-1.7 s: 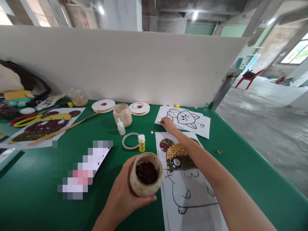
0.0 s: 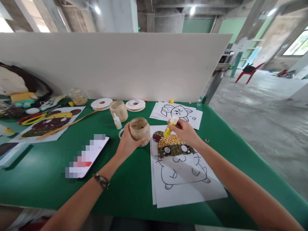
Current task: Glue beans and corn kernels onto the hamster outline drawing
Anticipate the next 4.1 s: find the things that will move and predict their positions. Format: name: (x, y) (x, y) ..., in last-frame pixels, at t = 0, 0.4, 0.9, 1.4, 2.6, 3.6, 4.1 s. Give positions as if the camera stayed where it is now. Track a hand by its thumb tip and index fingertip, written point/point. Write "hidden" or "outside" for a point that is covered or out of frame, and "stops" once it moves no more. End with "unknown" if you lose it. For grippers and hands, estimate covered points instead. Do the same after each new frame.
yellow glue stick: (171, 127) (167, 148) (163, 153) (164, 156) (165, 163) (164, 160) (163, 157)
left hand: (144, 137)/(132, 122) (149, 144)/(137, 126) (168, 157)/(167, 155) (167, 161)/(166, 160) (168, 167)/(166, 165) (167, 164)/(165, 164) (165, 162)/(164, 160)
right hand: (167, 125)/(167, 126) (165, 146)/(166, 149) (169, 152)/(165, 149) (172, 143)/(169, 138) (173, 155)/(166, 148) (172, 155)/(170, 152) (173, 153)/(170, 151)

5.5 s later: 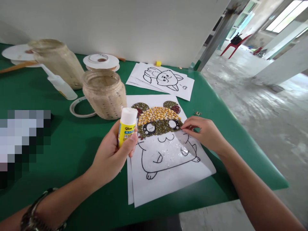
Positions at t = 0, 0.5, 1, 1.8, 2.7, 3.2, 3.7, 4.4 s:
short beige jar of beans: (105, 94) (105, 94) (105, 94) (105, 94) (102, 89) (126, 98) (121, 91) (127, 84)
yellow glue stick: (128, 127) (128, 127) (127, 127) (72, 113) (51, 116) stops
left hand: (139, 131)/(136, 134) (139, 133)/(136, 134) (138, 132)/(135, 134) (79, 118)/(69, 116) (64, 122)/(73, 118) (114, 100)/(124, 100) unknown
right hand: (183, 128)/(182, 132) (182, 129)/(182, 132) (185, 126)/(184, 128) (205, 113)/(199, 117) (81, 81)/(105, 87) (108, 88)/(135, 96) (107, 87)/(127, 92) (113, 67)/(132, 73)

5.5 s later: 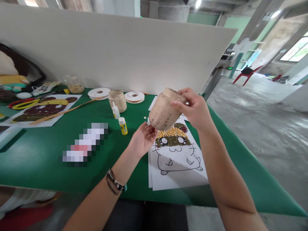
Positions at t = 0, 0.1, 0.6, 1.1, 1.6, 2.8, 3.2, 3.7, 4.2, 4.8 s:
short beige jar of beans: (166, 110) (166, 110) (164, 112) (166, 110) (166, 110) (158, 126) (159, 126) (170, 115) (176, 111) (179, 111)
tall beige jar: (117, 101) (117, 101) (117, 101) (117, 101) (117, 101) (117, 101) (117, 101) (117, 101) (117, 97) (106, 80)
right hand: (171, 102)/(177, 105) (167, 104)/(176, 108) (164, 108)/(174, 110) (166, 106)/(176, 109) (167, 105)/(176, 108) (156, 126)/(166, 123) (156, 125)/(165, 122) (168, 115)/(181, 115) (173, 112)/(184, 111) (174, 111)/(186, 111)

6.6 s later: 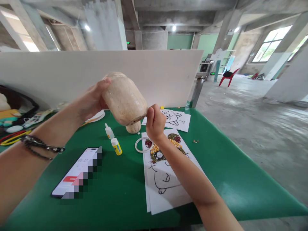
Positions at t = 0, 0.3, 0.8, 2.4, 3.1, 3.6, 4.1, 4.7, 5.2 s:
short beige jar of beans: (133, 126) (133, 126) (133, 126) (133, 126) (133, 126) (133, 126) (129, 122) (129, 111) (130, 118)
tall beige jar: (124, 99) (119, 98) (109, 99) (114, 96) (117, 97) (119, 97) (102, 108) (109, 119) (108, 119)
left hand: (112, 78)/(124, 82) (108, 81)/(118, 82) (99, 83)/(107, 85) (111, 86)/(107, 91) unknown
right hand: (148, 107)/(148, 117) (149, 98)/(144, 108) (131, 113)/(130, 115) (126, 109)/(125, 110) (133, 105)/(132, 106) (133, 113)/(131, 114) (126, 122)/(131, 119) (129, 107)/(136, 107) (133, 115)/(142, 114)

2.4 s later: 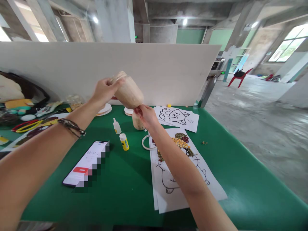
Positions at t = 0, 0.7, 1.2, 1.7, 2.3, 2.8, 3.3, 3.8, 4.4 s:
short beige jar of beans: (139, 120) (139, 120) (139, 120) (138, 119) (140, 107) (144, 114) (140, 151) (119, 166) (127, 167)
tall beige jar: (128, 90) (129, 92) (131, 92) (112, 102) (117, 114) stops
thin white tape ring: (150, 142) (150, 142) (150, 142) (150, 142) (150, 142) (150, 142) (149, 142) (148, 142) (133, 129)
right hand: (137, 104)/(135, 106) (143, 101)/(141, 102) (143, 109)/(140, 110) (135, 118)/(139, 116) (140, 103)/(146, 103) (147, 111)/(156, 111) (145, 146)/(143, 132) (149, 150)/(149, 148) (135, 134)/(131, 136)

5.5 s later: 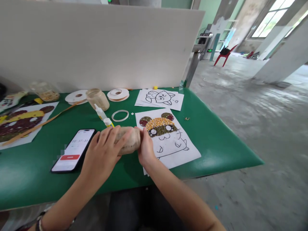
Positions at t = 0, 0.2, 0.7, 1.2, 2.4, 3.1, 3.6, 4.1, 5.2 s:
short beige jar of beans: (125, 141) (125, 140) (123, 142) (120, 143) (119, 136) (125, 119) (127, 109) (127, 100) (128, 98)
handful of mixed beans: hidden hidden (140, 141) (138, 140) (145, 136) (149, 138) (150, 140) (151, 142) (176, 138)
left hand: (115, 148)/(129, 132) (115, 144)/(133, 133) (114, 149)/(125, 132) (116, 149)/(120, 133) (129, 145)/(105, 129) (134, 127)/(114, 118) (135, 114)/(118, 108) (129, 100)/(124, 98) (158, 104)/(158, 99)
right hand: (144, 129)/(134, 127) (143, 129)/(133, 128) (143, 132)/(134, 126) (144, 133)/(139, 128) (149, 130)/(148, 124) (151, 131)/(151, 126) (152, 134)/(152, 128) (153, 135)/(154, 130) (178, 135)/(180, 129)

